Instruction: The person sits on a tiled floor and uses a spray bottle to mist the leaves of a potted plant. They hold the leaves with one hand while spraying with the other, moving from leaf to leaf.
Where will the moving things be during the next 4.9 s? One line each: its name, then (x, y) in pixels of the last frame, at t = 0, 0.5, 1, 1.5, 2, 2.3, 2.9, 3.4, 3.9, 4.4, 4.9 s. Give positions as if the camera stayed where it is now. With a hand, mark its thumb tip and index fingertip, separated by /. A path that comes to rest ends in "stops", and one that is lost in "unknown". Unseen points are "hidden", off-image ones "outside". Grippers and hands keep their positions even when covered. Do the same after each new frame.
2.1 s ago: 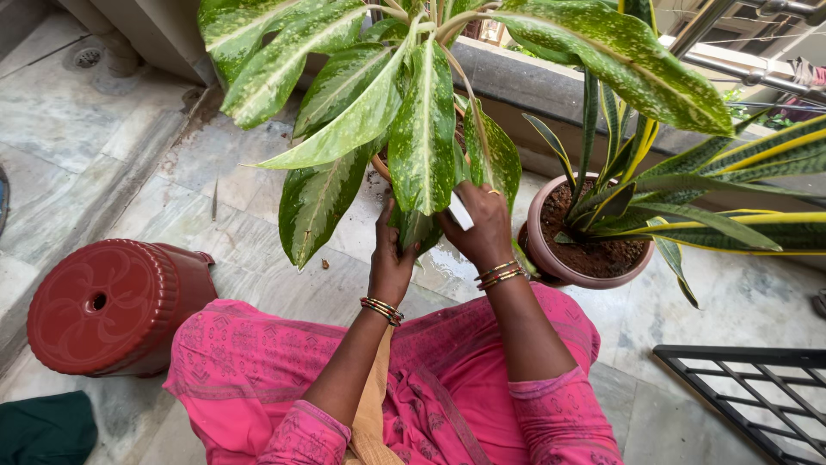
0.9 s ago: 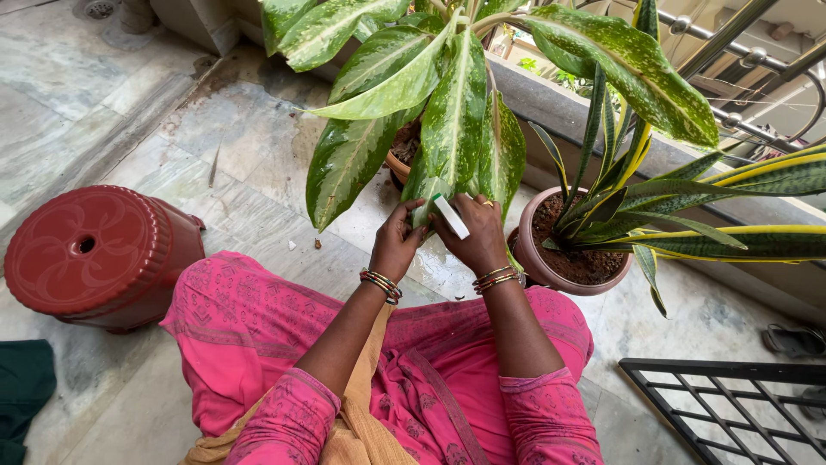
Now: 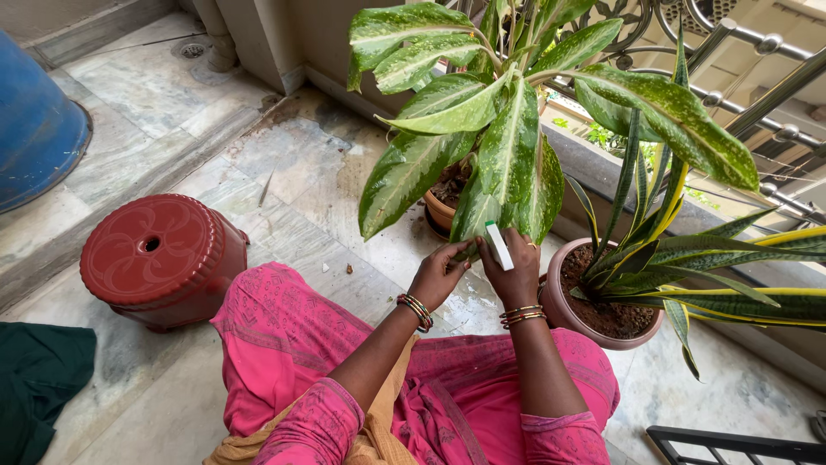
clear spray bottle with white and green trigger head: (499, 248) (507, 245) (525, 246) (523, 253) (477, 235) (509, 227) (504, 208) (487, 189) (477, 227) (475, 235) (462, 235)
left hand: (468, 265)/(469, 243) (474, 271)/(476, 242) (467, 127)/(459, 133) (433, 178)/(438, 148) (433, 224)/(425, 186) (434, 236)/(434, 197) (435, 227)/(431, 190) stops
right hand: (480, 241)/(495, 241) (488, 235)/(501, 240) (504, 233)/(517, 235) (503, 235)/(516, 232) (458, 226)/(469, 213) (489, 212)/(499, 204) (485, 197)/(500, 193) (470, 213)/(484, 194) (459, 221)/(467, 216) (454, 230)/(468, 220) (442, 227)/(451, 224)

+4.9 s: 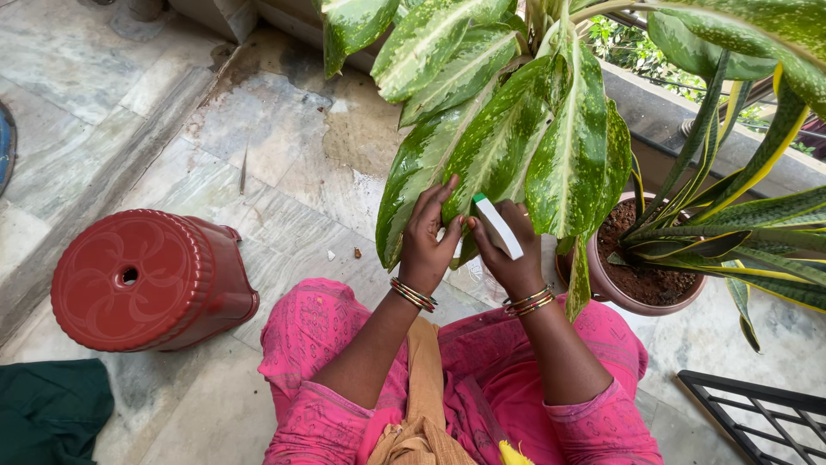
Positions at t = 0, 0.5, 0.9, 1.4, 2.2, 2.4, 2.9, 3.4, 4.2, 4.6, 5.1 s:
clear spray bottle with white and green trigger head: (498, 229) (493, 243) (497, 243) (491, 246) (499, 246) (504, 245) (507, 240) (506, 233) (514, 231) stops
right hand: (472, 221)/(482, 216) (466, 235)/(478, 233) (471, 231)/(477, 226) (463, 238)/(472, 230) (471, 234)/(479, 226) (478, 230)/(486, 227) (483, 230)/(486, 222) (487, 216)/(484, 206) (492, 218)/(493, 211) (484, 225)/(497, 213) (488, 220)/(496, 212)

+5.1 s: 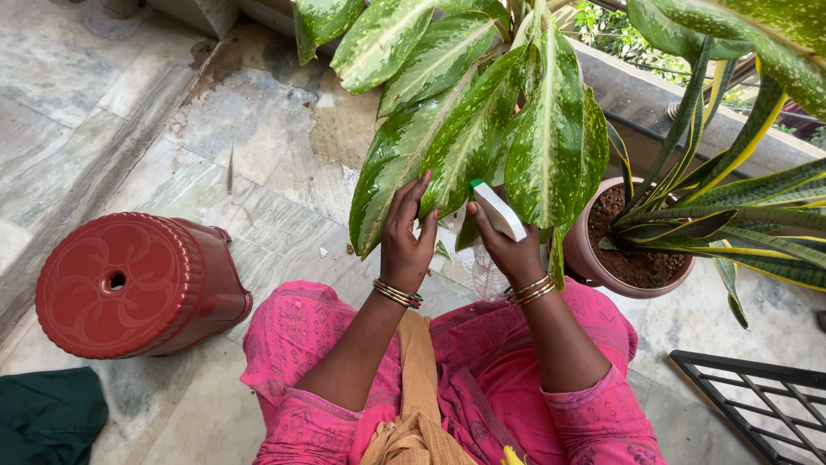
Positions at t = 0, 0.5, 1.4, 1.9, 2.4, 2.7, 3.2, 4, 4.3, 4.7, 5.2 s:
clear spray bottle with white and green trigger head: (497, 217) (500, 212) (508, 160) (511, 157) (506, 183) (520, 183) (518, 177) (524, 160) (513, 185) (511, 198) (507, 199)
right hand: (471, 210)/(479, 202) (476, 202)/(489, 191) (497, 175)/(505, 165) (500, 176)/(507, 165) (486, 189)/(509, 173) (502, 184)/(510, 173) (499, 179)/(520, 164) (502, 162)/(523, 147) (488, 185)/(516, 167) (483, 193)/(508, 176) (478, 190)/(494, 184)

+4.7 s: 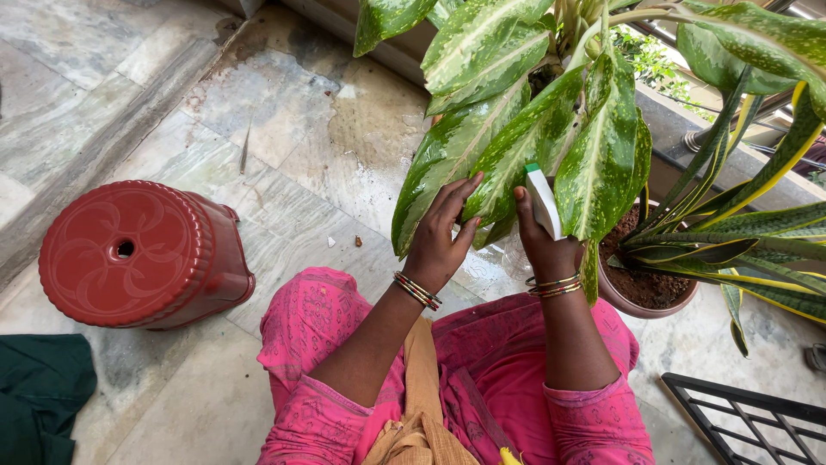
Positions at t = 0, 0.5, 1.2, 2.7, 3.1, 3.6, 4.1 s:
clear spray bottle with white and green trigger head: (542, 204) (539, 205) (524, 229) (522, 247) (516, 250) (524, 255) (523, 250)
left hand: (476, 221)/(478, 172) (477, 221)/(478, 170) (475, 223)/(476, 172) (488, 246)/(476, 173) stops
right hand: (515, 197)/(541, 183) (512, 193)/(527, 189) (494, 219)/(505, 210) (493, 239)/(503, 231) (486, 244)/(499, 237) (501, 241)/(508, 235) (502, 230)/(503, 229)

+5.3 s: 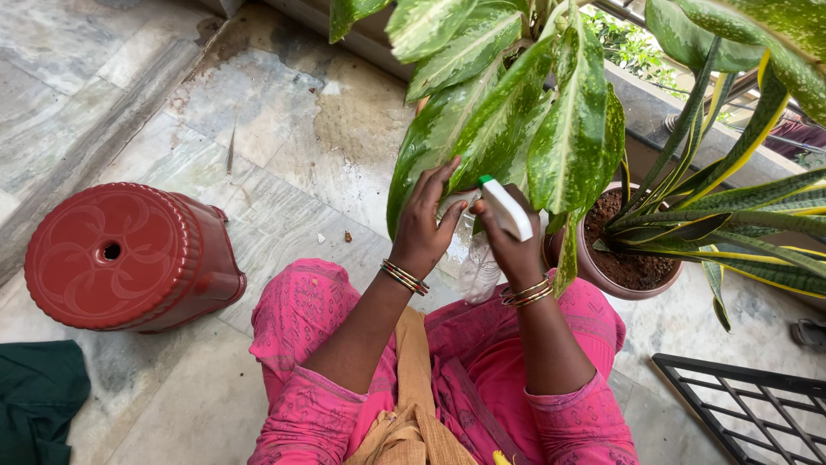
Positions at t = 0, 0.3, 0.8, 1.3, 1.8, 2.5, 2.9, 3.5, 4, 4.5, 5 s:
clear spray bottle with white and green trigger head: (499, 220) (501, 221) (511, 216) (514, 213) (517, 207) (490, 214) (483, 217) (486, 225) (493, 246) (497, 221) (498, 212)
left hand: (462, 202)/(455, 156) (456, 194)/(450, 151) (460, 193)/(445, 148) (457, 194)/(446, 147) (461, 199)/(451, 152) (458, 203)/(467, 162) (452, 198)/(462, 165) (449, 192)/(459, 160) (453, 200)/(467, 164) stops
right hand: (478, 203)/(480, 199) (472, 205)/(482, 206) (483, 199)/(495, 199) (489, 197)/(497, 196) (487, 191)/(501, 187) (462, 206)/(473, 197) (454, 210)/(464, 198) (466, 218)/(472, 204) (505, 212)/(485, 204) (463, 219)/(474, 203) (468, 202)/(480, 190)

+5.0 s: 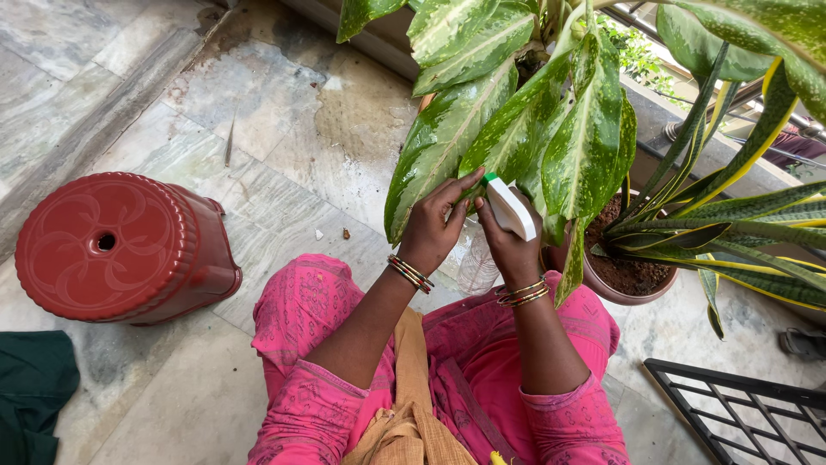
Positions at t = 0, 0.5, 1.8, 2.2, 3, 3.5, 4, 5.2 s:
clear spray bottle with white and green trigger head: (506, 214) (505, 217) (508, 216) (512, 225) (502, 233) stops
right hand: (477, 203)/(488, 192) (476, 199)/(490, 192) (487, 203)/(498, 190) (497, 207)/(499, 194) (477, 215)/(488, 208) (477, 211)/(485, 208) (483, 218)/(481, 214) (476, 210)/(490, 202)

